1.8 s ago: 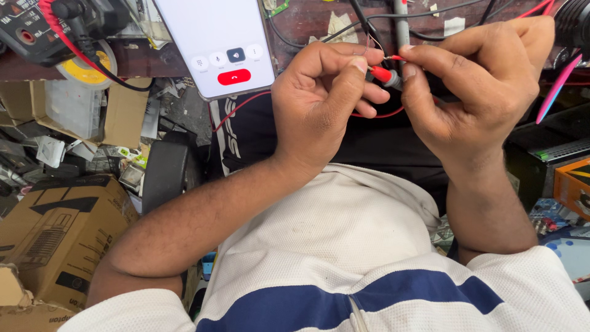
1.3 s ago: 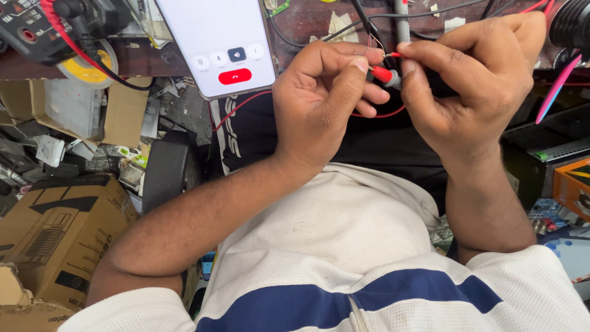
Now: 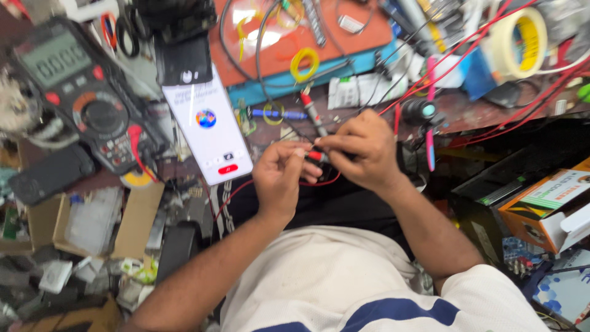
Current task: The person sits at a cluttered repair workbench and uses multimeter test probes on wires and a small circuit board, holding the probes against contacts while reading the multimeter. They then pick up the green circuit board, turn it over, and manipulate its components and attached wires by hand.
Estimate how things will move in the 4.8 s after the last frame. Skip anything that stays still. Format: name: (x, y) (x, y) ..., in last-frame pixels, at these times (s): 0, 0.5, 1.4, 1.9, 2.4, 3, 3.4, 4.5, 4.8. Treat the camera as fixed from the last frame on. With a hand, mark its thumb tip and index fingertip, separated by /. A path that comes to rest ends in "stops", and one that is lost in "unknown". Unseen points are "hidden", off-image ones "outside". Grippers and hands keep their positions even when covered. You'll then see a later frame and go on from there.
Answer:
red and grey multimeter probe: (317, 156) (306, 153) (324, 154) (322, 157) (333, 156) (335, 155) (336, 154) (333, 162) (333, 161)
thin red wire with bare tip: (317, 147) (308, 142) (322, 145) (321, 146) (329, 147) (332, 145) (333, 144) (329, 151) (329, 151)
left hand: (299, 152)/(302, 151) (287, 147)/(291, 147) (304, 150)/(310, 150) (303, 153)/(308, 152) (314, 154)/(317, 153) (318, 150)/(321, 153) (319, 150)/(323, 152) (314, 156)/(316, 158) (314, 158)/(318, 161)
right hand: (331, 149)/(322, 143) (322, 148)/(313, 140) (336, 149)/(327, 141) (333, 151)/(326, 144) (341, 150)/(334, 144) (343, 147)/(338, 141) (345, 147)/(338, 141) (343, 153)/(335, 147) (344, 154)/(336, 148)

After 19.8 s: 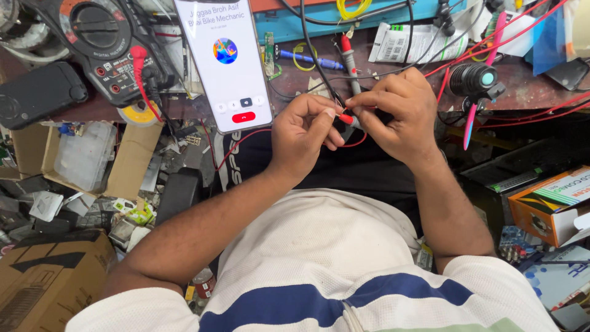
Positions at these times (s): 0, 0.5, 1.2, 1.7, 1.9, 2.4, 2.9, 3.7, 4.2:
red and grey multimeter probe: (348, 120) (350, 120) (351, 119) (351, 119) (351, 120) (351, 122) (350, 123) (348, 122) (329, 117)
thin red wire with bare tip: (346, 108) (347, 107) (348, 108) (348, 108) (348, 107) (348, 109) (348, 111) (346, 109) (334, 104)
left hand: (330, 112)/(333, 113) (332, 111)/(333, 113) (332, 112)/(334, 116) (332, 112)/(335, 114) (334, 111)/(336, 114) (332, 114)/(335, 118) (332, 116)/(334, 118) (328, 116)/(330, 117) (308, 109)/(313, 112)
right hand: (359, 111)/(354, 104) (360, 110)/(354, 101) (361, 111)/(355, 102) (361, 110)/(355, 101) (363, 111)/(356, 102) (363, 112)/(356, 104) (362, 115)/(357, 108) (360, 113)/(353, 105) (345, 112)/(339, 103)

